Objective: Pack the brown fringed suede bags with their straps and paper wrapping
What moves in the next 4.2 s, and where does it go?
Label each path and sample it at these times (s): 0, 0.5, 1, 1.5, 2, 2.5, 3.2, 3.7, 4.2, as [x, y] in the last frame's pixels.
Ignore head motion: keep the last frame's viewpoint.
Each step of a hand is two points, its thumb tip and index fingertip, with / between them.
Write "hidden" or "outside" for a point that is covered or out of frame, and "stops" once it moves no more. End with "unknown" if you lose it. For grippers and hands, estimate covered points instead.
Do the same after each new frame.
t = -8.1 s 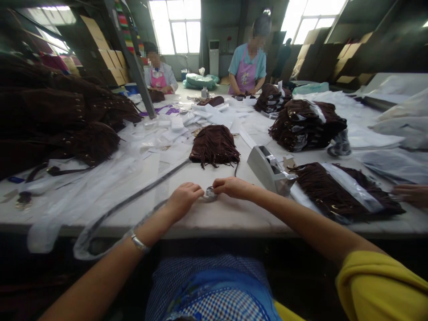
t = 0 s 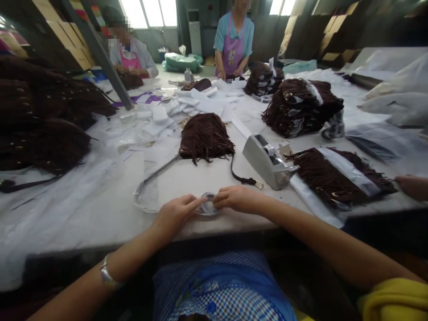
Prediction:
long strap in white wrapping: [207, 204] [210, 205] [211, 205] [208, 208] [207, 206] [204, 208] [197, 198] [190, 192] [190, 191]
left hand: [193, 210]/[204, 201] [206, 215]/[208, 212] [206, 215]/[209, 211] [211, 219]/[208, 213] [208, 219]/[205, 214] [204, 217]/[206, 210] [201, 211]/[197, 205] [198, 205]/[193, 200] [190, 202]/[189, 197]
right hand: [221, 204]/[213, 210] [221, 209]/[212, 205] [216, 214]/[209, 211] [218, 215]/[209, 211] [217, 215]/[208, 212] [217, 210]/[205, 211] [207, 206]/[200, 204] [200, 201]/[191, 198] [200, 199]/[191, 196]

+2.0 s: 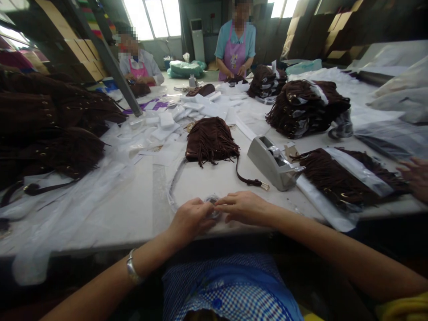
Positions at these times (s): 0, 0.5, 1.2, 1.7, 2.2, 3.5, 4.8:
brown fringed suede bag: [211, 140] [211, 140] [209, 142] [207, 144] [206, 146] [202, 154] hidden
long strap in white wrapping: [213, 207] [211, 209] [204, 199] [198, 194] [197, 193] [181, 207] hidden
left hand: [215, 220]/[212, 214] [211, 218]/[213, 211] [208, 212]/[205, 206] [205, 206]/[200, 201] [197, 203]/[196, 198] [181, 212]/[178, 204] unknown
right hand: [224, 216]/[214, 213] [224, 211]/[212, 212] [214, 207]/[207, 205] [207, 202]/[198, 199] [207, 200]/[198, 197] [182, 230]/[180, 219] [261, 128]/[258, 128]

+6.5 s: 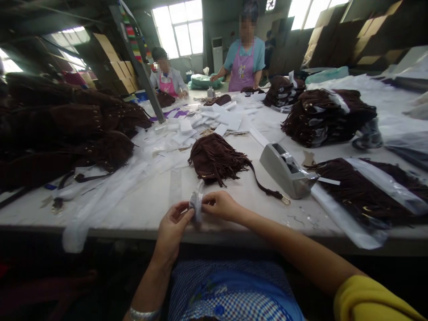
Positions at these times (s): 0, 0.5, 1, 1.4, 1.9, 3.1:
long strap in white wrapping: [196, 206] [193, 205] [194, 204] [196, 200] [194, 206] [186, 208]
small paper band: [203, 205] [194, 206] [187, 201] [187, 204] [191, 209] [183, 214]
left hand: [194, 209]/[188, 203] [190, 209]/[184, 203] [190, 209]/[186, 203] [190, 209]/[178, 203] [190, 210]/[189, 203] [184, 216]/[183, 210]
right hand: [199, 207]/[197, 208] [196, 214]/[190, 208] [194, 203]/[191, 208] [194, 205]/[191, 208] [202, 200]/[195, 204] [186, 213]/[191, 210]

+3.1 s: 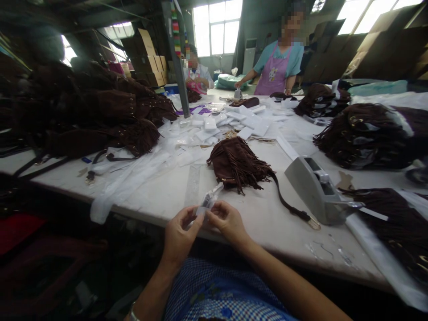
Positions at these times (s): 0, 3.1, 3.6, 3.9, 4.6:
right hand: [206, 213]/[209, 210] [341, 220]/[339, 223] [216, 221]/[216, 223] [210, 215]/[212, 220] [216, 213]/[211, 214]

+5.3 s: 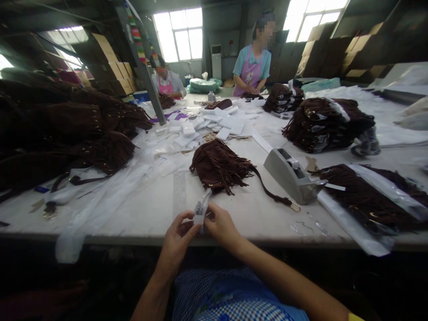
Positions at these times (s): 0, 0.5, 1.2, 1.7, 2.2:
brown fringed suede bag: [219, 164] [221, 164] [224, 153] stops
long strap in white wrapping: [201, 214] [199, 213] [170, 162] stops
small paper band: [199, 219] [198, 217] [166, 164] stops
left hand: [200, 224]/[194, 214] [200, 220]/[192, 210] [189, 171]/[187, 163] [222, 223]/[219, 211] [196, 219]/[192, 214]
right hand: [203, 219]/[201, 216] [199, 231]/[191, 219] [255, 209]/[245, 201] [225, 210]/[224, 210] [198, 219]/[194, 217]

